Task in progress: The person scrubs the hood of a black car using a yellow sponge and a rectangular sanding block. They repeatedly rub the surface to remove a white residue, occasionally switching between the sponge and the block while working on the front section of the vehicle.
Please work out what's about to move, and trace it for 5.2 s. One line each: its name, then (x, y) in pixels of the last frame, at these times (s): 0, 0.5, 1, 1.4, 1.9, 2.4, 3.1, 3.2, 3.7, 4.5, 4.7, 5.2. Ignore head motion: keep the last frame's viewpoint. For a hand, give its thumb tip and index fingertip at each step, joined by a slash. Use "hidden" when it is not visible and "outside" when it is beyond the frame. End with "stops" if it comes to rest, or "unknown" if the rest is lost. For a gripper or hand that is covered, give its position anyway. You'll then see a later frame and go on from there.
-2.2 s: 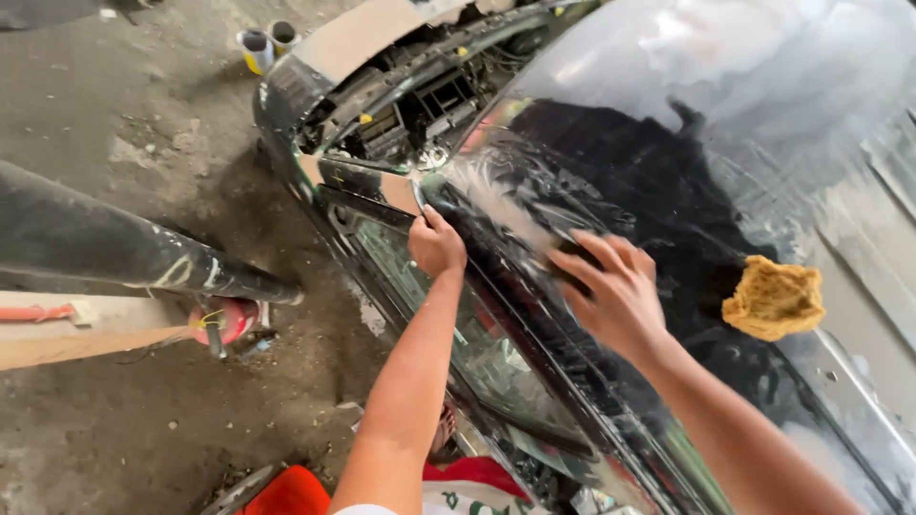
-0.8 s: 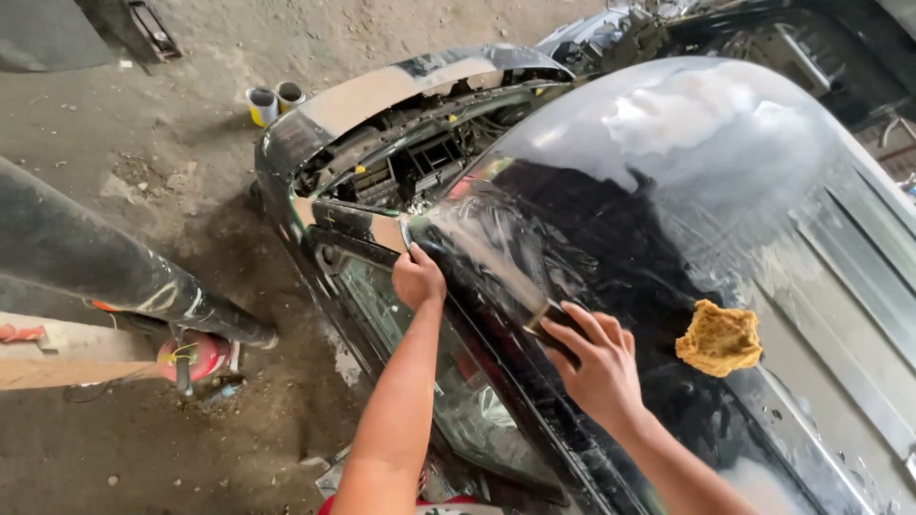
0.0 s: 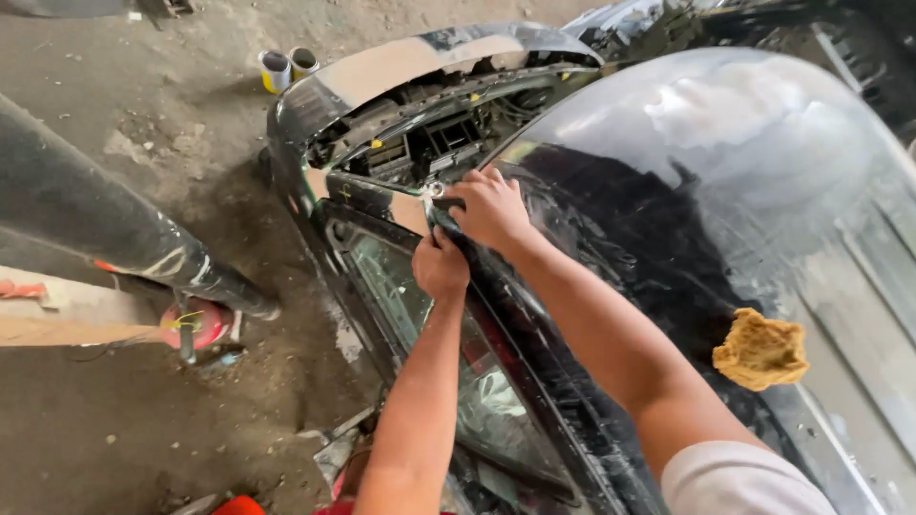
thick brown-grey sanding block: (451, 205) (473, 217) (568, 295) (620, 379) (602, 320) (611, 386) (520, 234) (461, 224) (573, 324) outside stops
olive-yellow sandpaper sheet: (451, 205) (473, 217) (565, 293) (617, 376) (599, 316) (608, 382) (520, 234) (461, 224) (573, 322) outside stops
left hand: (435, 231)/(454, 247) (434, 235)/(449, 256) (436, 233)/(449, 256) (435, 233)/(447, 255) (434, 234)/(446, 260) (434, 233)/(448, 258) (433, 234)/(444, 255) (434, 243)/(445, 255) (433, 231)/(446, 249) (615, 339)/(591, 287) (656, 448)/(660, 389) (533, 295)/(523, 249)
right hand: (452, 213)/(450, 199) (467, 228)/(464, 213) (557, 313)/(551, 291) (609, 400)/(604, 378) (586, 335)/(591, 310) (595, 405)/(598, 382) (502, 253)/(508, 229) (447, 243)/(456, 223) (468, 215)/(471, 199) outside/(807, 514) stops

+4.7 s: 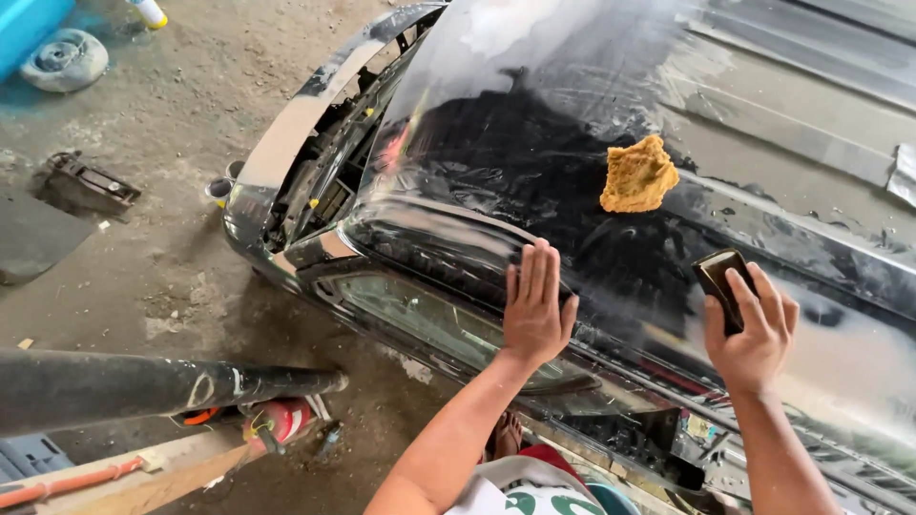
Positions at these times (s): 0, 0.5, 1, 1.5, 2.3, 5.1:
thick brown-grey sanding block: (727, 289) (725, 288) (726, 286) (724, 286) (720, 292) (873, 276)
olive-yellow sandpaper sheet: (726, 285) (724, 284) (724, 281) (724, 281) (709, 290) (789, 315)
left hand: (577, 298)/(553, 252) (428, 244)/(402, 215) (453, 239)/(434, 206) (502, 255)/(475, 221) (655, 299)/(643, 296) (779, 294)/(759, 252)
right hand: (715, 295)/(731, 275) (712, 293)/(728, 273) (713, 293)/(729, 275) (713, 292)/(729, 273) (709, 325)/(757, 284) outside

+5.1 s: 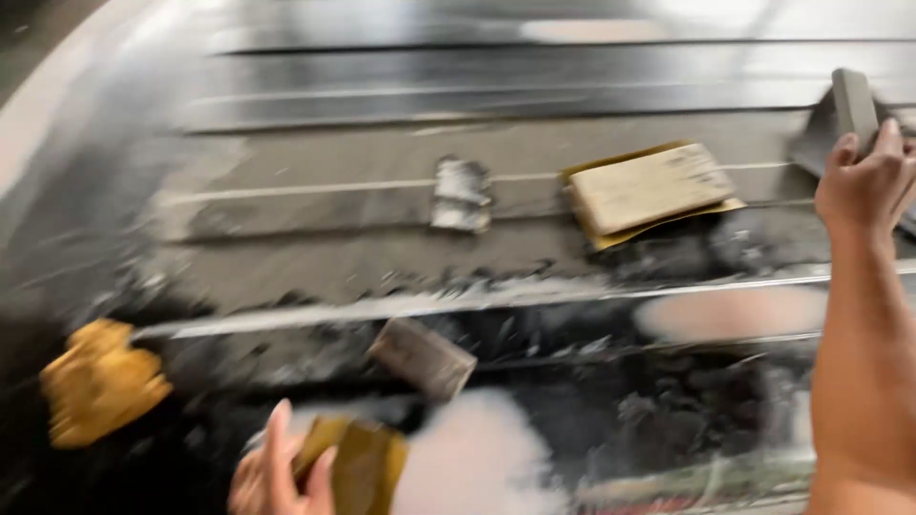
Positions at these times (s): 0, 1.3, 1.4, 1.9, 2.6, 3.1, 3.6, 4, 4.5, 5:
yellow sponge: (103, 382) (103, 382) (103, 382) (103, 382) (103, 382) (103, 382) (103, 382) (95, 382) outside outside
olive-yellow sandpaper sheet: (352, 465) outside outside outside outside outside outside outside outside outside
thin light-grey sanding block: (856, 112) outside outside outside outside outside hidden outside outside outside
left hand: (329, 447)/(279, 412) outside outside outside outside outside outside outside outside outside
right hand: (854, 134)/(888, 119) outside outside outside outside outside outside (59, 402)/(80, 385) outside outside

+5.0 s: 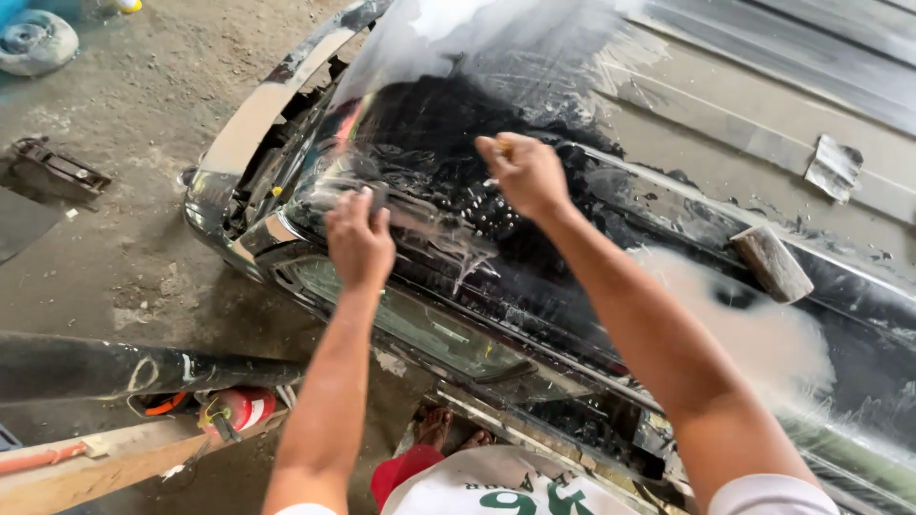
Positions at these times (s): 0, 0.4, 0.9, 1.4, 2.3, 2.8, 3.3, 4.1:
yellow sponge: (505, 149) (544, 171) stops
olive-yellow sandpaper sheet: (372, 203) (414, 209) (406, 225) (369, 207) (363, 219) (457, 245) (371, 227) (343, 197)
thin light-grey sanding block: (372, 206) (414, 212) (406, 227) (370, 210) (363, 220) (456, 248) (372, 228) (344, 198)
left hand: (383, 212)/(371, 197) (426, 231)/(420, 218) (427, 240)/(425, 238) (390, 220)/(377, 203) (379, 223)/(369, 207) (472, 256)/(472, 252) (389, 232)/(379, 219) (353, 203)/(340, 188)
right hand: (484, 144)/(495, 169) (531, 171)/(546, 166) stops

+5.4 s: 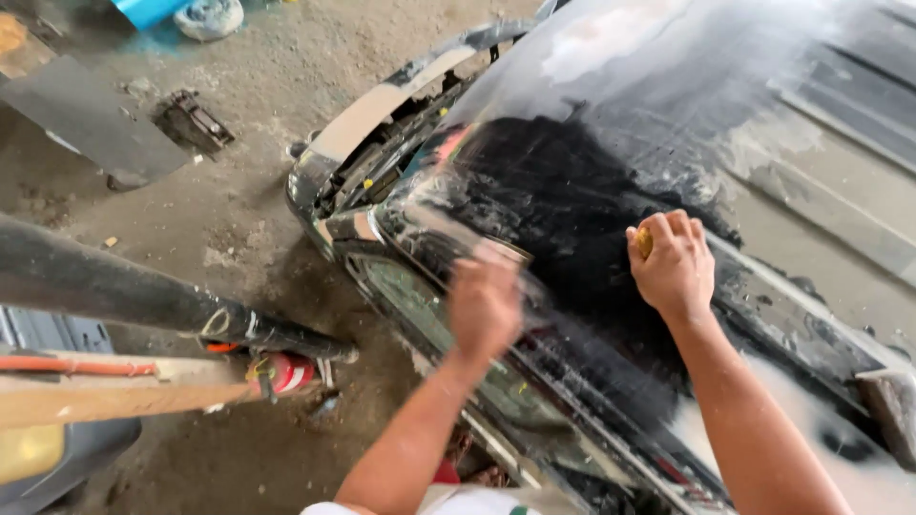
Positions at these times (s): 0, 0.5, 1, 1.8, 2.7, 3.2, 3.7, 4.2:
olive-yellow sandpaper sheet: (501, 257) (514, 254) (448, 192) (480, 238) (516, 259) (398, 198) (407, 212) (445, 213)
thin light-grey sanding block: (499, 259) (512, 256) (448, 194) (480, 239) (514, 261) (398, 199) (407, 213) (445, 214)
left hand: (519, 276)/(519, 265) (518, 272)/(522, 261) (459, 197)/(453, 183) (490, 259)/(487, 246) (509, 277)/(507, 262) (405, 203)/(396, 199) (423, 227)/(424, 221) (461, 231)/(468, 234)

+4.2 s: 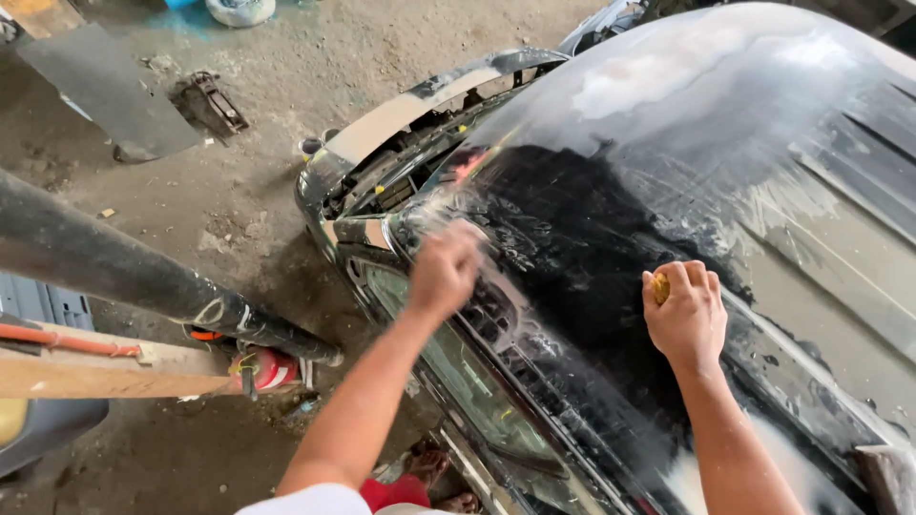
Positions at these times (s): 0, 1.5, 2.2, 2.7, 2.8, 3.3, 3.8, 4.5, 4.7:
olive-yellow sandpaper sheet: (464, 236) (417, 207) (418, 207) (449, 255) (432, 240) (418, 219) (418, 226) (468, 261) (422, 229)
thin light-grey sanding block: (464, 237) (417, 209) (418, 208) (448, 257) (432, 241) (418, 221) (418, 227) (467, 262) (422, 231)
left hand: (478, 256)/(485, 259) (421, 214)/(418, 200) (424, 211)/(421, 201) (458, 265)/(452, 241) (439, 243)/(437, 227) (427, 229)/(427, 216) (425, 236)/(435, 241) (464, 247)/(470, 306) (430, 241)/(434, 236)

